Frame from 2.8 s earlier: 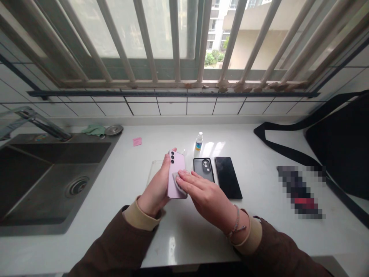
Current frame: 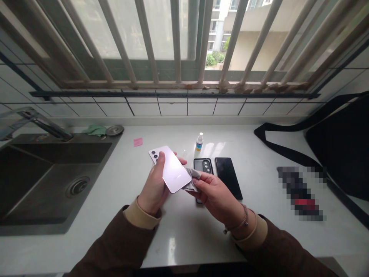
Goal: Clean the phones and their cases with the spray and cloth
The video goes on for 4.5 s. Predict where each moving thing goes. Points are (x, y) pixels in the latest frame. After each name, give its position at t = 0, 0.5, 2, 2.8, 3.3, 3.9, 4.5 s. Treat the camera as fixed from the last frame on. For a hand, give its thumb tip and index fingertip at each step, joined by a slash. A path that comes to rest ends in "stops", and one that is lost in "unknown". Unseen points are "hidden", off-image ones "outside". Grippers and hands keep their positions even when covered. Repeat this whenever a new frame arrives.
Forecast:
pink smartphone: (170, 168) (160, 165) (179, 175) (161, 171) (151, 177) (158, 177) (160, 176)
gray cleaning cloth: (193, 180) (191, 176) (209, 163) (189, 176) (189, 177) (188, 178) (194, 178)
left hand: (162, 151)/(176, 155) (164, 153)/(163, 152) (169, 158)/(184, 159) (155, 151)/(171, 159) (153, 160)/(153, 165) (169, 172)/(156, 167) (170, 174)/(154, 172)
right hand: (191, 180)/(184, 176) (194, 178)/(186, 171) (210, 166)/(205, 156) (198, 181)/(185, 170) (199, 181)/(185, 171) (199, 182)/(184, 172) (200, 177)/(191, 171)

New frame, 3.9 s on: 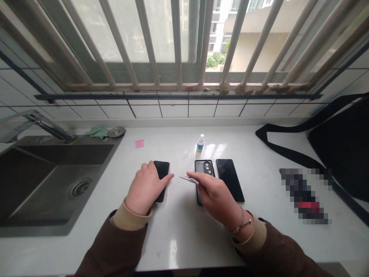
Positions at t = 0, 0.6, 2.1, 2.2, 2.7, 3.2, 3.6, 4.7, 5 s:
gray cleaning cloth: (189, 180) (195, 180) (194, 179) (193, 180) (199, 177) (208, 167) (185, 187) (180, 195) (184, 183)
black-rimmed translucent phone case: (205, 177) (205, 177) (187, 189) (190, 186) (192, 182) (195, 190) (188, 182) (179, 178) (188, 184)
left hand: (170, 173)/(158, 169) (171, 176)/(155, 174) (179, 169)/(179, 172) (180, 169)/(181, 173) (186, 166)/(191, 163) (187, 168)/(204, 173) (180, 165)/(197, 167) (170, 161)/(188, 167) (181, 164)/(198, 170)
right hand: (200, 184)/(185, 174) (202, 179)/(192, 173) (200, 179)/(191, 176) (199, 180)/(190, 177) (203, 173)/(195, 171) (208, 170)/(202, 161) (191, 191)/(177, 186) (188, 198)/(174, 201) (193, 189)/(179, 186)

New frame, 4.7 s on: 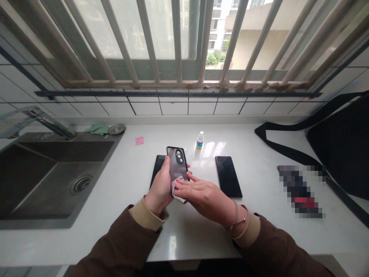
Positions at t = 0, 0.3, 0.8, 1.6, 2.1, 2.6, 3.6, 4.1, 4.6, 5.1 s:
gray cleaning cloth: (179, 190) (183, 179) (193, 169) (176, 191) (191, 168) (205, 161) (199, 167) (185, 176) (191, 175) (184, 187)
black-rimmed translucent phone case: (178, 172) (186, 178) (189, 189) (172, 168) (190, 186) (185, 210) (181, 173) (172, 169) (184, 172) (167, 166)
left hand: (170, 157)/(187, 164) (180, 160)/(197, 167) (193, 169)/(198, 161) (164, 154)/(175, 157) (190, 167)/(197, 163) (194, 190)/(196, 197) (180, 162)/(181, 166) (167, 156)/(179, 156) (183, 166)/(188, 157) (158, 157)/(168, 152)
right hand: (187, 193)/(174, 196) (192, 185)/(178, 181) (202, 175)/(190, 165) (186, 195)/(171, 194) (198, 177)/(185, 168) (209, 160)/(201, 158) (198, 172)/(192, 162) (189, 183)/(178, 174) (196, 178)/(185, 171) (191, 187)/(177, 183)

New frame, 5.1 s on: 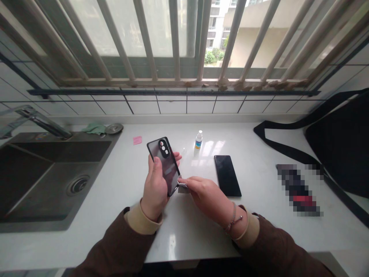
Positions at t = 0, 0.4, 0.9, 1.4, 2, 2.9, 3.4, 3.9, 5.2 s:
gray cleaning cloth: (183, 187) (178, 193) (195, 172) (193, 177) (213, 155) (202, 163) (197, 165) (185, 184) (186, 179)
black-rimmed translucent phone case: (165, 165) (165, 164) (166, 166) (177, 176) (179, 190) (177, 182) (185, 192) (165, 176) (159, 156)
left hand: (155, 157)/(165, 151) (159, 163)/(167, 153) (155, 152)/(169, 150) (183, 160)/(176, 154) (186, 170)/(199, 169) (177, 161)/(188, 156) (183, 163)/(185, 169) (153, 154)/(158, 153) (175, 160)/(148, 141)
right hand: (190, 187)/(175, 183) (186, 194)/(171, 195) (199, 171)/(191, 167) (193, 175)/(185, 170) (213, 159)/(209, 151) (201, 163)/(195, 158) (196, 168)/(191, 161) (184, 184)/(175, 181) (188, 176)/(185, 176)

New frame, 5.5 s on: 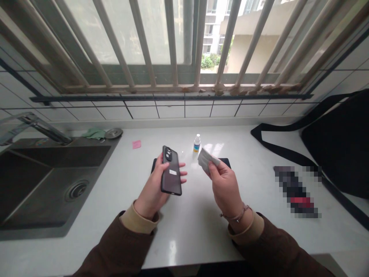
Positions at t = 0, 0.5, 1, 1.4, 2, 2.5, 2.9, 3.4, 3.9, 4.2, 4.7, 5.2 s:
gray cleaning cloth: (207, 162) (180, 179) (190, 172) (187, 169) (188, 171) (184, 172) (176, 183) (192, 171) (206, 161) (210, 159) (189, 176) (185, 191)
black-rimmed translucent phone case: (171, 170) (177, 170) (186, 181) (186, 189) (187, 198) (181, 175) (178, 174) (183, 201) (186, 192) (190, 187) (167, 167) (165, 161)
left hand: (171, 162)/(169, 152) (172, 159)/(174, 153) (181, 164)/(182, 156) (185, 167)/(191, 162) (191, 176)/(194, 170) (179, 164)/(180, 154) (171, 158)/(181, 156) (194, 190)/(197, 174) (188, 181)/(197, 168) (191, 179)/(195, 168) (167, 162)/(159, 155) (181, 169)/(161, 149)
right hand: (208, 162)/(202, 156) (190, 188)/(174, 180) (196, 181)/(183, 169) (196, 178)/(183, 167) (198, 178)/(184, 167) (195, 181)/(180, 172) (190, 189)/(173, 185) (202, 176)/(186, 169) (208, 163)/(200, 157) (209, 163)/(204, 154) (188, 178)/(182, 174) (183, 187)/(181, 188)

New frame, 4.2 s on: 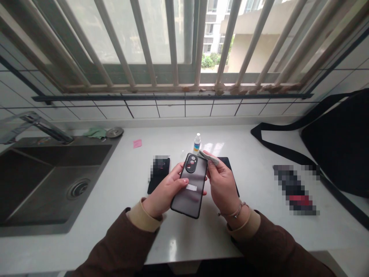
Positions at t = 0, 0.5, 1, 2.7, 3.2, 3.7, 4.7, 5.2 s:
gray cleaning cloth: (209, 158) (188, 175) (185, 189) (230, 154) (226, 157) stops
black-rimmed translucent phone case: (189, 185) (167, 166) (165, 160) (180, 178) stops
black smartphone: (227, 168) (227, 168) (227, 168) (227, 168) (227, 168) (227, 168) (224, 178) (212, 180)
left hand: (191, 178)/(194, 167) (166, 161)/(159, 154) (181, 168)/(161, 148) (219, 194)/(216, 177) unknown
right hand: (209, 162)/(203, 153) (187, 176)/(182, 172) (183, 186)/(180, 187) (234, 155)/(229, 153) (231, 157)/(225, 155) (231, 156)/(226, 156) (225, 154)/(222, 156) (228, 151)/(223, 152)

